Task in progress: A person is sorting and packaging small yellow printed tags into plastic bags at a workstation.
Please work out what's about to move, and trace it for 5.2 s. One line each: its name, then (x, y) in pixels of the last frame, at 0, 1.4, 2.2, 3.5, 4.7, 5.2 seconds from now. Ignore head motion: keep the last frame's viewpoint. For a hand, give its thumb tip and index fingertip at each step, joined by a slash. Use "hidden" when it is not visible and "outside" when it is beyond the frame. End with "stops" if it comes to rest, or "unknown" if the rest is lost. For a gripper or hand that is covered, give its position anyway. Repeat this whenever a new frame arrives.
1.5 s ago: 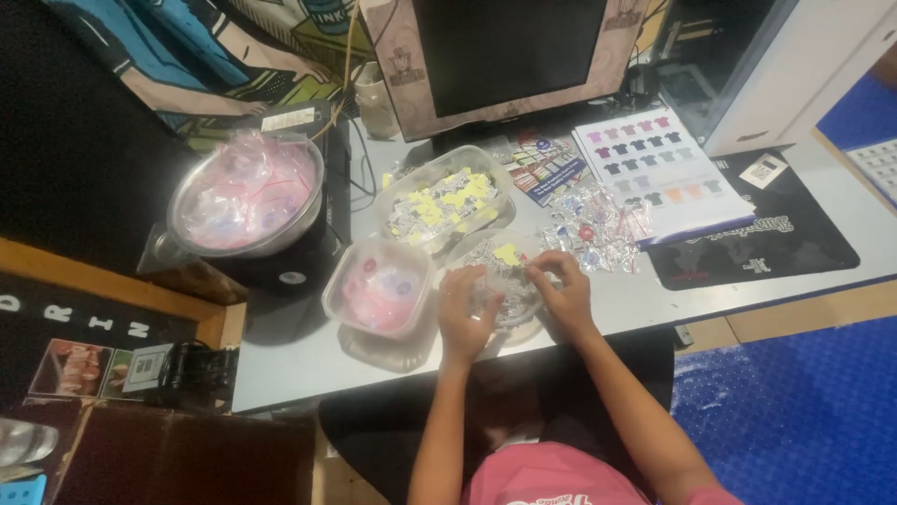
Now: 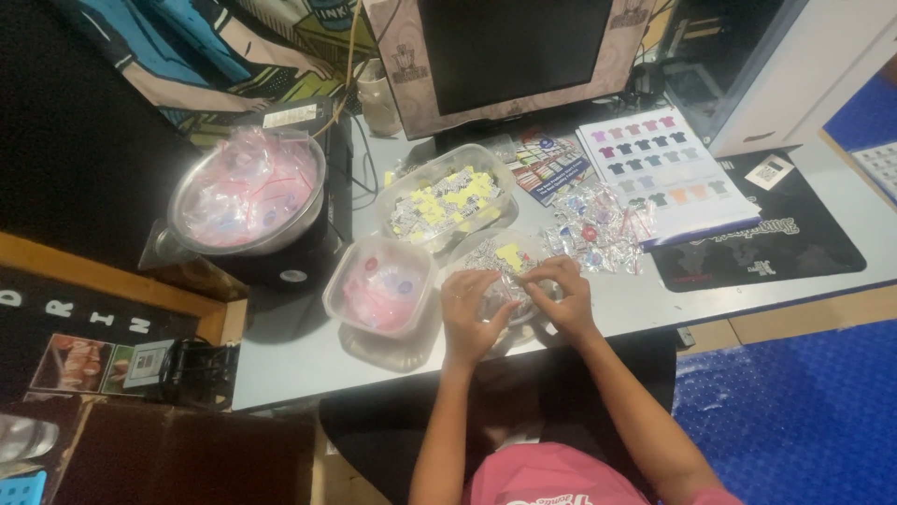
left hand: (521, 302)/(499, 275) (523, 307)/(505, 278) (525, 310)/(514, 277) (510, 280)/(491, 245) (512, 287)/(498, 253) (502, 270)/(480, 238)
right hand: (523, 283)/(524, 277) (520, 288)/(518, 283) (517, 293)/(518, 294) (521, 263)/(517, 255) (518, 293)/(493, 272) (516, 273)/(505, 269)

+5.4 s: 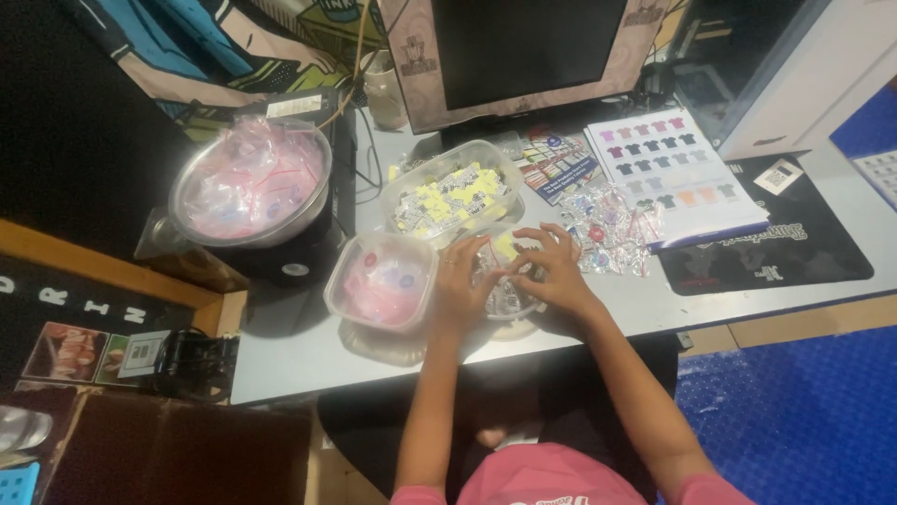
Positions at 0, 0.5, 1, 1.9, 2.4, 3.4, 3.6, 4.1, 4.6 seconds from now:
left hand: (509, 270)/(487, 237) (514, 279)/(500, 248) (516, 281)/(501, 250) (516, 285)/(506, 251) (515, 285)/(505, 251) (518, 288)/(506, 252) (517, 288)/(507, 252) (520, 292)/(510, 255) (522, 294)/(518, 260)
right hand: (511, 279)/(512, 272) (540, 243)/(548, 231) (529, 256)/(533, 241) (519, 267)/(517, 260) (519, 269)/(516, 258) (521, 264)/(525, 258) (517, 270)/(521, 265) (516, 274)/(521, 267) (514, 277)/(522, 257)

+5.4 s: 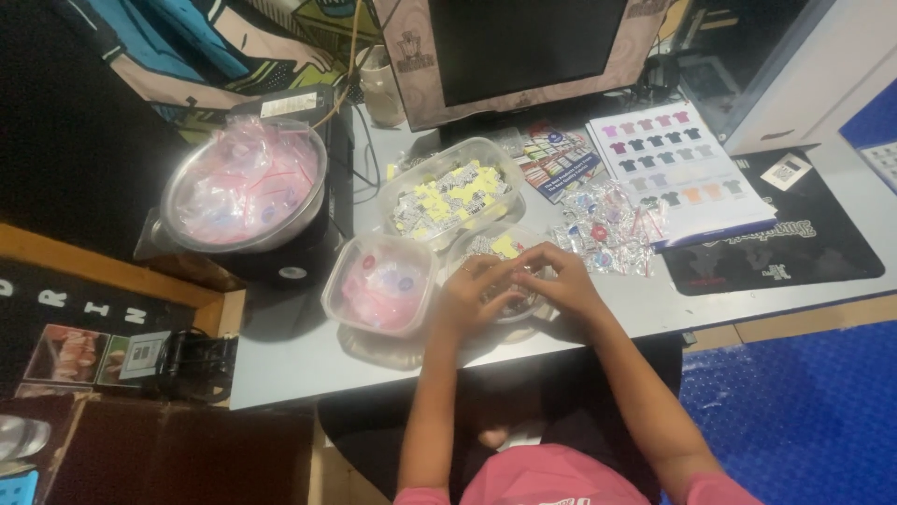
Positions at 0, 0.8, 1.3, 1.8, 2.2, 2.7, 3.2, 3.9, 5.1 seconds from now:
left hand: (518, 293)/(518, 262) (504, 278)/(494, 241) (503, 275)/(480, 234) (500, 270)/(482, 241) (490, 266)/(481, 238) (496, 269)/(482, 241) (497, 266)/(480, 240) (497, 268)/(487, 244) (508, 277)/(484, 245)
right hand: (512, 280)/(515, 265) (514, 276)/(519, 269) (515, 276)/(516, 267) (516, 277)/(518, 268) (519, 267)/(520, 260) stops

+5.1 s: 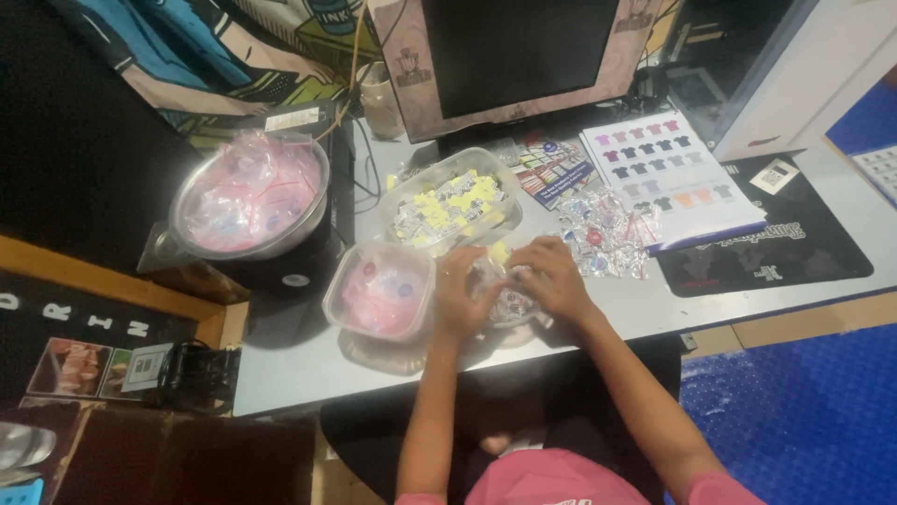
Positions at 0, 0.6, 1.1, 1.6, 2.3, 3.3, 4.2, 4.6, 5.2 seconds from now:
left hand: (506, 281)/(483, 250) (505, 278)/(477, 248) (507, 280)/(479, 250) (508, 278)/(479, 250) (510, 284)/(493, 257) (512, 289)/(501, 256) (518, 295)/(508, 260) (485, 269)/(476, 241) (497, 276)/(477, 240)
right hand: (519, 272)/(505, 266) (517, 286)/(509, 287) (519, 285)/(505, 282) (530, 259)/(524, 251) (534, 251)/(537, 243) (517, 270)/(513, 264) (510, 277)/(514, 270) (513, 270)/(522, 265) (513, 275)/(514, 268)

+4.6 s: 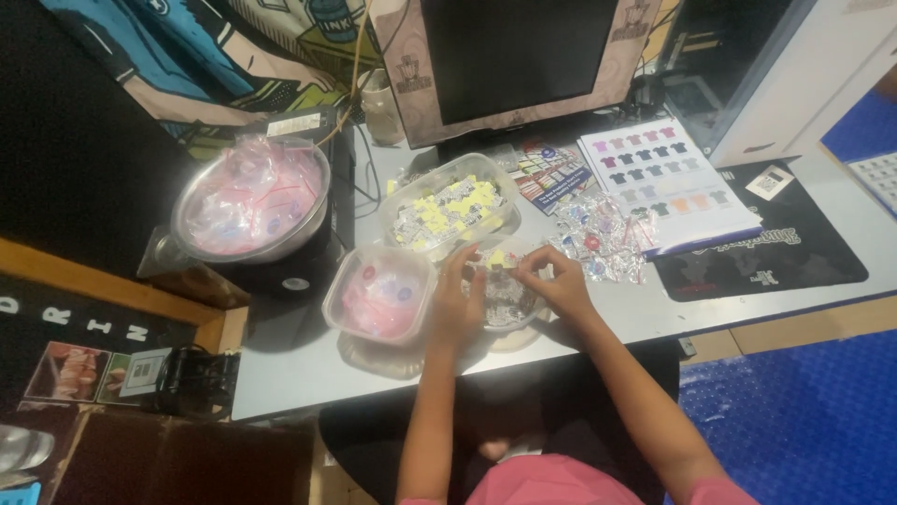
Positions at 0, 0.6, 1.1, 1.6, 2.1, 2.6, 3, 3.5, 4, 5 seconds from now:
small yellow printed tag: (498, 260) (497, 261) (501, 261) (500, 261) (502, 263) (501, 259) (501, 261) (503, 275) (508, 284) (508, 290)
left hand: (484, 272)/(476, 245) (496, 279)/(477, 244) (501, 286)/(480, 248) (502, 285)/(485, 251) (492, 281)/(488, 261) (520, 301)/(509, 266) (507, 285)/(483, 249) (502, 289)/(477, 251) (509, 297)/(483, 268) (515, 311)/(497, 284)
right hand: (513, 274)/(521, 269) (512, 279)/(513, 272) (513, 278)/(516, 272) (513, 280)/(514, 274) (513, 271)/(515, 269) (514, 278)/(514, 276) (519, 289)/(503, 267) (511, 298)/(513, 294) (532, 273)/(534, 269) (532, 288)/(533, 282)

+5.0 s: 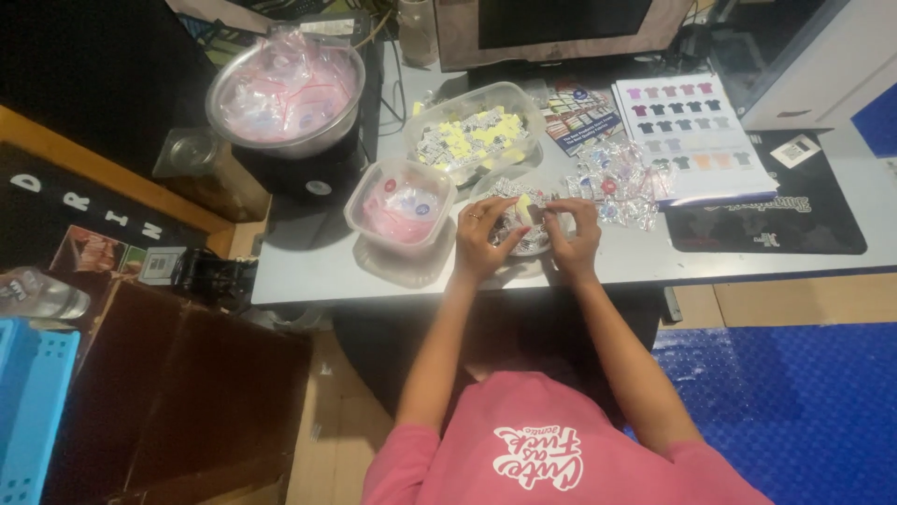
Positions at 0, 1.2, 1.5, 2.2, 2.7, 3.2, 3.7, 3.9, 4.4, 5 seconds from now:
left hand: (528, 229)/(515, 201) (535, 235)/(526, 205) (536, 237)/(526, 202) (538, 239)/(529, 205) (538, 239)/(531, 207) (519, 224)/(496, 186) (529, 230)/(507, 188) (531, 231)/(510, 189) (531, 234)/(515, 196) (527, 231)/(518, 210)
right hand: (546, 211)/(549, 205) (540, 220)/(542, 211) (538, 217)/(546, 210) (536, 224)/(541, 217) (534, 223)/(540, 214) (539, 216)/(550, 202) (533, 227)/(538, 214) (535, 226)/(540, 213) (535, 224)/(538, 211) (531, 226)/(538, 219)

